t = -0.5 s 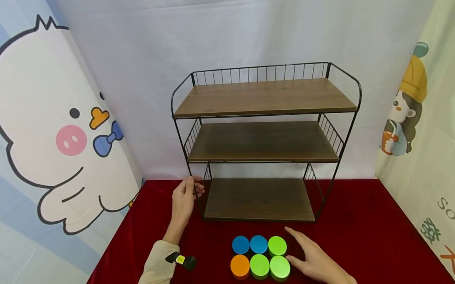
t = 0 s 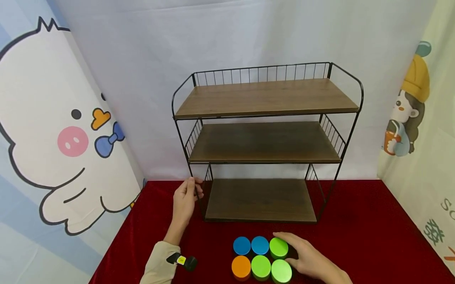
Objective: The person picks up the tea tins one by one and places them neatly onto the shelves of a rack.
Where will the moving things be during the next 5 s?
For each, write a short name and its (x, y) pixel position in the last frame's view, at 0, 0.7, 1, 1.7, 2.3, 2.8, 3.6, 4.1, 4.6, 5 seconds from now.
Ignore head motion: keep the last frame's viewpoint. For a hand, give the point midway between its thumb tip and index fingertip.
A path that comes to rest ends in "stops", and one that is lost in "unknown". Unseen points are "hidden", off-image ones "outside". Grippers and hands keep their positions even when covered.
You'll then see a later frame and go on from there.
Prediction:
green round tea tin: (279, 248) (281, 247) (282, 243) (283, 224) (283, 194) (285, 171) (303, 114) (310, 93) (315, 88) (317, 91)
right hand: (273, 240) (272, 240) (274, 237) (276, 219) (276, 193) (277, 171) (295, 117) (302, 99) (306, 95) (307, 95)

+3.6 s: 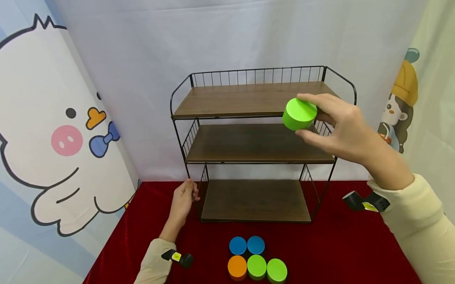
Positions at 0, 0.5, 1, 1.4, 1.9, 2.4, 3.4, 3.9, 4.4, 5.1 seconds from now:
green round tea tin: (299, 114) (306, 95) (311, 91) (312, 93) stops
right hand: (291, 118) (298, 101) (302, 96) (303, 97) (302, 97) (309, 93) (318, 154) (297, 192) (282, 212) (276, 235)

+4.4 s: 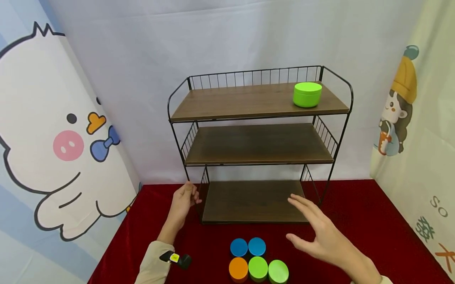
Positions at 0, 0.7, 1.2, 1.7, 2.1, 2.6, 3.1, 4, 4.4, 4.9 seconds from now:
green round tea tin: (278, 272) (278, 272) (278, 272) (278, 272) (278, 272) (278, 272) (278, 271) (280, 267) (282, 256) (275, 238)
right hand: (282, 213) (277, 236) (271, 248) (270, 258) (268, 261) (266, 264) (266, 263) (270, 259) (271, 248) (266, 232)

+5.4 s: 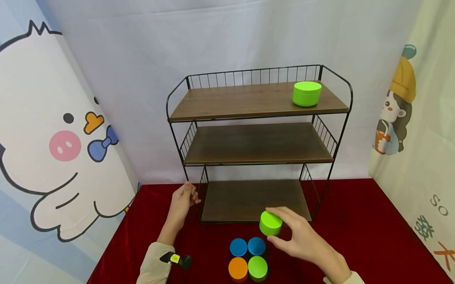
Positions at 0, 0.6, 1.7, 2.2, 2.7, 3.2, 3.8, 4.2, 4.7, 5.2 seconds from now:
green round tea tin: (271, 223) (275, 199) (277, 149) (275, 131) (265, 117) (254, 107) (235, 102) (224, 100) (216, 98) (211, 98)
right hand: (261, 219) (266, 197) (268, 151) (267, 134) (257, 122) (246, 112) (228, 107) (219, 104) (211, 102) (207, 103)

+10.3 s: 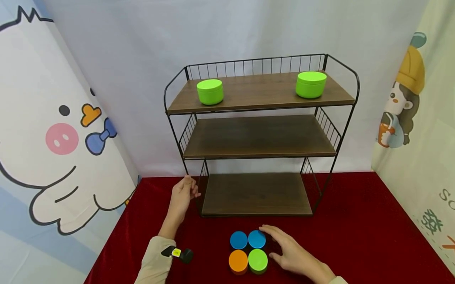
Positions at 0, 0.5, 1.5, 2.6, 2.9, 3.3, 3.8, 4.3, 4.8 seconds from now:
blue round tea tin: (257, 240) (257, 240) (257, 240) (266, 235) (270, 229) (275, 218) (284, 198) (291, 178) (296, 163)
right hand: (260, 235) (256, 234) (252, 235) (261, 228) (265, 224) (270, 214) (278, 197) (285, 179) (290, 165)

